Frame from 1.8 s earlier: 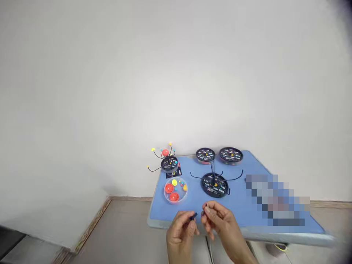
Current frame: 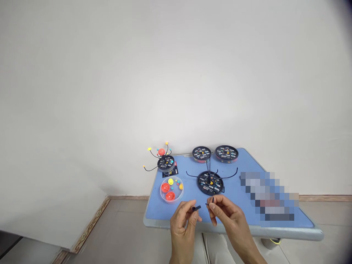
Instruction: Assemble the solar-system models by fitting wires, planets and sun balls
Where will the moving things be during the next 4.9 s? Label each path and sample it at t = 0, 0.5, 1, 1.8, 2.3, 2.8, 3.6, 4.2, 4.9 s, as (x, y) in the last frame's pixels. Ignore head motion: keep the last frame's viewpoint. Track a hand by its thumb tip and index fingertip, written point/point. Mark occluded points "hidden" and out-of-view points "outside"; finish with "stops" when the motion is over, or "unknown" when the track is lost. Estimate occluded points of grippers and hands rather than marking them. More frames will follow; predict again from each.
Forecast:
short black plastic post: (196, 208) (197, 210) (199, 212) (200, 211) (200, 207) (207, 174) (209, 172) hidden hidden
short bent black wire: (210, 202) (210, 204) (208, 208) (206, 209) (206, 205) hidden hidden hidden hidden
left hand: (196, 210)/(197, 203) (196, 213)/(197, 205) (197, 214)/(200, 209) (199, 212)/(201, 208) (198, 207)/(200, 203) (207, 174)/(212, 171) (206, 172)/(210, 169) (206, 174)/(212, 175) (208, 172)/(210, 171)
right hand: (209, 202)/(211, 210) (208, 204)/(205, 205) (207, 207)/(208, 216) (203, 208)/(204, 220) (204, 205)/(206, 218) (210, 174)/(208, 178) (214, 170)/(211, 173) (214, 173)/(212, 179) (211, 172)/(213, 174)

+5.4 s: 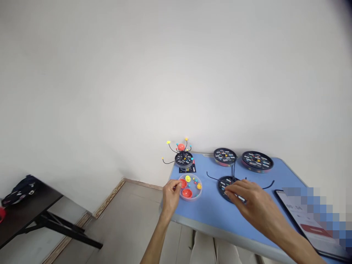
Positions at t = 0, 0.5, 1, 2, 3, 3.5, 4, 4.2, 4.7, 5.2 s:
yellow ringed planet: (188, 178) (188, 178) (194, 184) (217, 202) (253, 229) (271, 212) (261, 198) (260, 198) (258, 196) (257, 197)
left hand: (182, 182)/(184, 184) (186, 200)/(182, 187) (184, 199)/(182, 189) (183, 198)/(182, 188) (248, 226)/(254, 224) (245, 206)/(253, 205) (254, 205)/(261, 200) (253, 206)/(258, 200) (253, 203)/(262, 205) (253, 204)/(262, 209)
right hand: (227, 190)/(224, 194) (191, 192)/(187, 197) (184, 184)/(185, 179) (218, 204)/(217, 197) (260, 232)/(249, 221) (278, 213)/(271, 206) (263, 199)/(260, 195) (262, 198)/(258, 194) (257, 197)/(255, 195) (257, 195)/(253, 197)

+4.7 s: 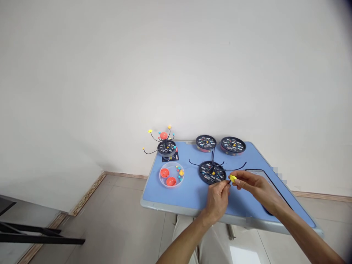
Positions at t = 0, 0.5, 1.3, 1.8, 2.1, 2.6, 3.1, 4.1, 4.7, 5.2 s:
orange planet ball: (181, 173) (181, 173) (181, 173) (181, 173) (181, 173) (181, 173) (181, 173) hidden (233, 183) (262, 166)
left hand: (228, 184)/(235, 184) (228, 185)/(235, 187) (229, 184)/(235, 191) (227, 185)/(232, 192) (226, 186)/(231, 193) (226, 183)/(231, 190) (223, 191)/(224, 182) (200, 197)/(206, 204) (200, 197)/(205, 196) (247, 203)/(246, 186)

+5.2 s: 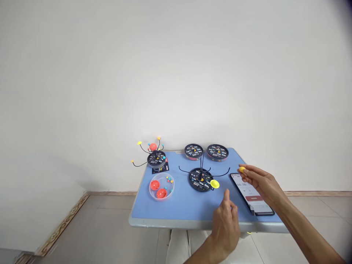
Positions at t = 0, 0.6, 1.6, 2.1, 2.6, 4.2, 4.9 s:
orange planet ball: (242, 169) (234, 166) (232, 167) (232, 169) stops
left hand: (232, 207)/(230, 190) (232, 173)/(230, 169) (230, 172)/(236, 178) (230, 173)/(236, 177) (230, 173)/(236, 176) (204, 222)/(207, 215) (165, 226)/(172, 222)
right hand: (241, 170)/(240, 166) (233, 168)/(232, 164) (230, 167)/(229, 166) (230, 169)/(228, 169) (230, 170)/(230, 176) (190, 194)/(190, 197) (162, 182)/(163, 186)

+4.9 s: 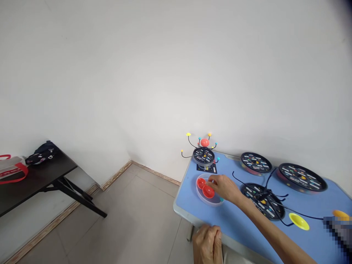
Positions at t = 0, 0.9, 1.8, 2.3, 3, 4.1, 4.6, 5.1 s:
left hand: (215, 232)/(222, 232) (213, 229)/(220, 229) (220, 224)/(222, 231) (220, 220)/(220, 233) (217, 222)/(222, 230) (220, 223)/(222, 230) (225, 224)/(224, 231) (254, 202)/(247, 192)
right hand: (211, 182)/(211, 186) (216, 185)/(219, 191) outside unknown

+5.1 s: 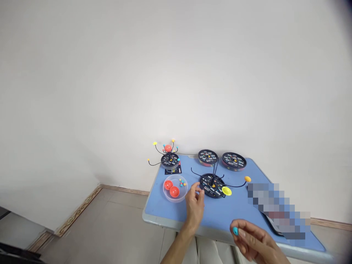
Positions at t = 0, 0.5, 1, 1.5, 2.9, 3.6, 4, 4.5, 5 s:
turquoise planet ball: (235, 231) (217, 181) (205, 177) (205, 177) hidden (207, 180) stops
small blue planet ball: (184, 183) (184, 183) (184, 183) (184, 183) (184, 183) hidden hidden (199, 162) hidden
left hand: (203, 189)/(201, 183) (208, 180)/(208, 177) (206, 179)/(211, 182) (206, 179)/(211, 187) (199, 194)/(204, 193) (190, 197)/(197, 201) (194, 192)/(194, 185) (197, 172)/(192, 167) (196, 172)/(195, 169)
right hand: (237, 223)/(232, 229) (218, 180)/(216, 182) (207, 176)/(205, 178) (207, 176)/(204, 178) (192, 177)/(194, 183) (176, 187)/(176, 182) (197, 161)/(199, 162) (195, 160)/(197, 164) (191, 165)/(193, 165)

